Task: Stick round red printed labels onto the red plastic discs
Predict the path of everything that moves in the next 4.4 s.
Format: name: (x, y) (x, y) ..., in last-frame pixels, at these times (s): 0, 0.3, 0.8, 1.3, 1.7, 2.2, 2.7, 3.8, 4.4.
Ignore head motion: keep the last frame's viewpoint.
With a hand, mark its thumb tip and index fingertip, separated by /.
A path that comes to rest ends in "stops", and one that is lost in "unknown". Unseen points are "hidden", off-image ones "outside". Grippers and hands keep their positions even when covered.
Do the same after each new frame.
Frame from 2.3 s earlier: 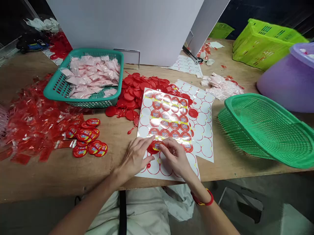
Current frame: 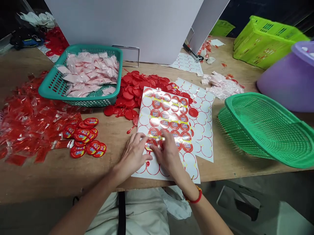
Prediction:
sheet of round red labels: (166, 134) (166, 134) (166, 134) (166, 134) (166, 134) (166, 134) (171, 144) (166, 138) (165, 139)
red plastic disc with stem: (150, 146) (151, 146) (148, 147) (145, 149) (144, 156) (95, 127) (94, 124) stops
round red printed label: (151, 146) (151, 146) (148, 147) (145, 149) (144, 154) (95, 127) (94, 124) stops
left hand: (150, 155)/(150, 138) (150, 152)/(152, 142) (151, 149)/(147, 139) (147, 151)/(142, 143) (145, 161)/(143, 154) (93, 122)/(94, 115) (145, 145)/(135, 132) (150, 155)/(152, 149) (146, 155)/(147, 143)
right hand: (155, 143)/(154, 138) (153, 141)/(150, 141) (153, 156)/(150, 158) (152, 157)/(149, 156) (146, 159)/(144, 162) (150, 183)/(148, 159) (172, 182)/(165, 179) (157, 156)/(152, 160) (154, 152)/(152, 156)

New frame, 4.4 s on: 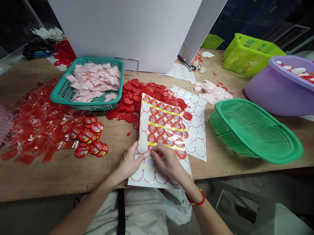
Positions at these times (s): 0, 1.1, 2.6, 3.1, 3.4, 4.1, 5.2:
red plastic disc with stem: hidden (131, 119) (148, 150) (148, 150) (148, 150) (145, 148) (140, 155)
round red printed label: (152, 149) (167, 126) (149, 149) (148, 150) (148, 150) (145, 148) (140, 155)
left hand: (145, 155)/(145, 144) (132, 124)/(132, 117) (146, 157)/(149, 146) (147, 156)/(149, 145) (147, 157)/(149, 145) (146, 147)/(144, 141) (137, 156)/(139, 151)
right hand: (152, 151)/(150, 155) (167, 138)/(170, 130) (153, 146)/(153, 150) (153, 149)/(151, 151) (153, 149)/(151, 150) (152, 146)/(146, 149) (145, 156)/(143, 159)

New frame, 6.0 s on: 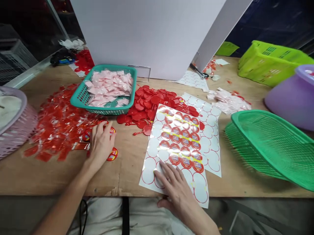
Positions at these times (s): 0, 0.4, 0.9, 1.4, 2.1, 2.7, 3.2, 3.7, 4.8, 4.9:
sheet of round red labels: (177, 152) (180, 156) (171, 164) (166, 160) (166, 165) (166, 160) (165, 164) (168, 165) (161, 171) (162, 177)
left hand: (118, 131)/(119, 124) (158, 145)/(151, 136) (157, 164)/(156, 154) (159, 162)/(155, 152) (155, 160)/(153, 151) (153, 162)/(150, 143) (154, 168)/(151, 149) (157, 168)/(155, 146) (141, 162)/(138, 141) (141, 165)/(138, 141)
right hand: (157, 189)/(156, 172) (172, 194)/(166, 185) (160, 163)/(159, 156) (156, 164)/(153, 162) (159, 162)/(154, 162) (156, 163)/(153, 165) (157, 166)/(154, 162) (160, 166)/(156, 168) (195, 158)/(195, 147) (193, 159)/(193, 146)

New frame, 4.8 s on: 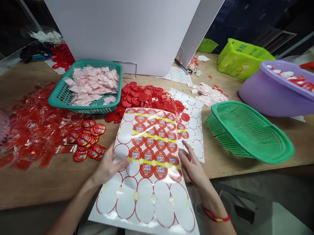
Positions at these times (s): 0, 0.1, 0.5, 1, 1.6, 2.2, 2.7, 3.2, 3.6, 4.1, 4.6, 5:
sheet of round red labels: (149, 164) (149, 170) (159, 166) (177, 148) (161, 149) (170, 142) (161, 145) (162, 145) (162, 147) (164, 151) (164, 147) (164, 147)
red plastic disc with stem: hidden hidden hidden hidden hidden (122, 134) (122, 134) (122, 134) (122, 134) (122, 134) (124, 135) (145, 149)
round red printed label: hidden hidden hidden hidden hidden hidden hidden hidden (151, 162) (152, 160) (158, 147) (165, 135)
left hand: (130, 159)/(127, 139) (130, 161)/(126, 139) (137, 150)/(137, 132) (129, 140)/(134, 144) (145, 170)/(151, 167) (132, 141)/(133, 144) (147, 158)/(146, 164) (144, 163)/(144, 166) (142, 166)/(143, 171) (149, 163)/(151, 169) (126, 141)/(128, 131) (141, 139)/(145, 147)
right hand: (180, 149)/(182, 140) (178, 151)/(179, 139) (187, 157)/(190, 138) (232, 155)/(230, 153) (167, 171)/(158, 164) (166, 161)/(162, 157) (149, 167)/(146, 166) (147, 168)/(145, 168) (154, 164)/(155, 170) (153, 168)/(150, 169) (161, 148)/(161, 149) (160, 149)/(166, 141)

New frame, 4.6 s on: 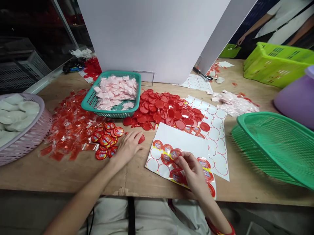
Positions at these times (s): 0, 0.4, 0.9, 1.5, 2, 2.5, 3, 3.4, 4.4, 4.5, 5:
red plastic disc with stem: (140, 138) (162, 154) (158, 161) (158, 163) (157, 163) (157, 163) (157, 162) (158, 161) (154, 156) (131, 140) (119, 130)
round red printed label: (175, 155) (183, 143) (169, 158) (159, 163) (157, 164) (157, 163) (157, 162) (158, 161) (154, 156) (131, 140) (119, 130)
left hand: (142, 145)/(144, 135) (158, 145)/(161, 153) (158, 163)/(160, 149) (158, 171)/(158, 149) (158, 170)/(158, 148) (158, 170)/(159, 148) (158, 169)/(158, 159) (159, 160)/(156, 156) (150, 152)/(151, 151) (131, 141)/(133, 137) (159, 153)/(156, 141)
right hand: (179, 156)/(178, 157) (178, 157)/(184, 149) (165, 162)/(173, 147) (165, 159)/(164, 163) (163, 159)/(161, 163) (162, 160)/(160, 163) (159, 162)/(161, 157) (166, 156)/(160, 158) (160, 161)/(160, 159) (158, 169)/(161, 156) (171, 174)/(168, 173)

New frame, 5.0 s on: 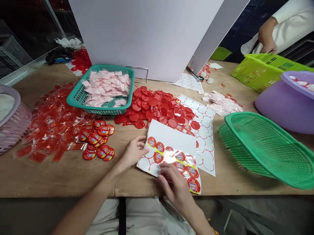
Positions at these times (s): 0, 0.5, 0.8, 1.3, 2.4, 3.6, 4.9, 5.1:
sheet of round red labels: (170, 155) (175, 154) (173, 159) (172, 162) (169, 161) stops
red plastic disc with stem: hidden hidden hidden hidden (149, 92) (153, 151) (151, 145) (150, 146)
round red printed label: (152, 142) (154, 147) (153, 149) (157, 155) (167, 135) (153, 151) (151, 145) (150, 146)
left hand: (151, 151)/(148, 139) (155, 155)/(155, 154) (152, 158)/(153, 155) (149, 153)/(150, 160) (154, 98)/(154, 99) (152, 158)/(152, 139) (154, 145)/(149, 141) (155, 144)/(149, 141)
right hand: (162, 172)/(159, 172) (156, 154)/(152, 154) (157, 153)/(153, 156) (158, 155)/(154, 155) (169, 142)/(169, 141) (159, 146)/(158, 150) (162, 147)/(155, 148) (159, 151)/(156, 152)

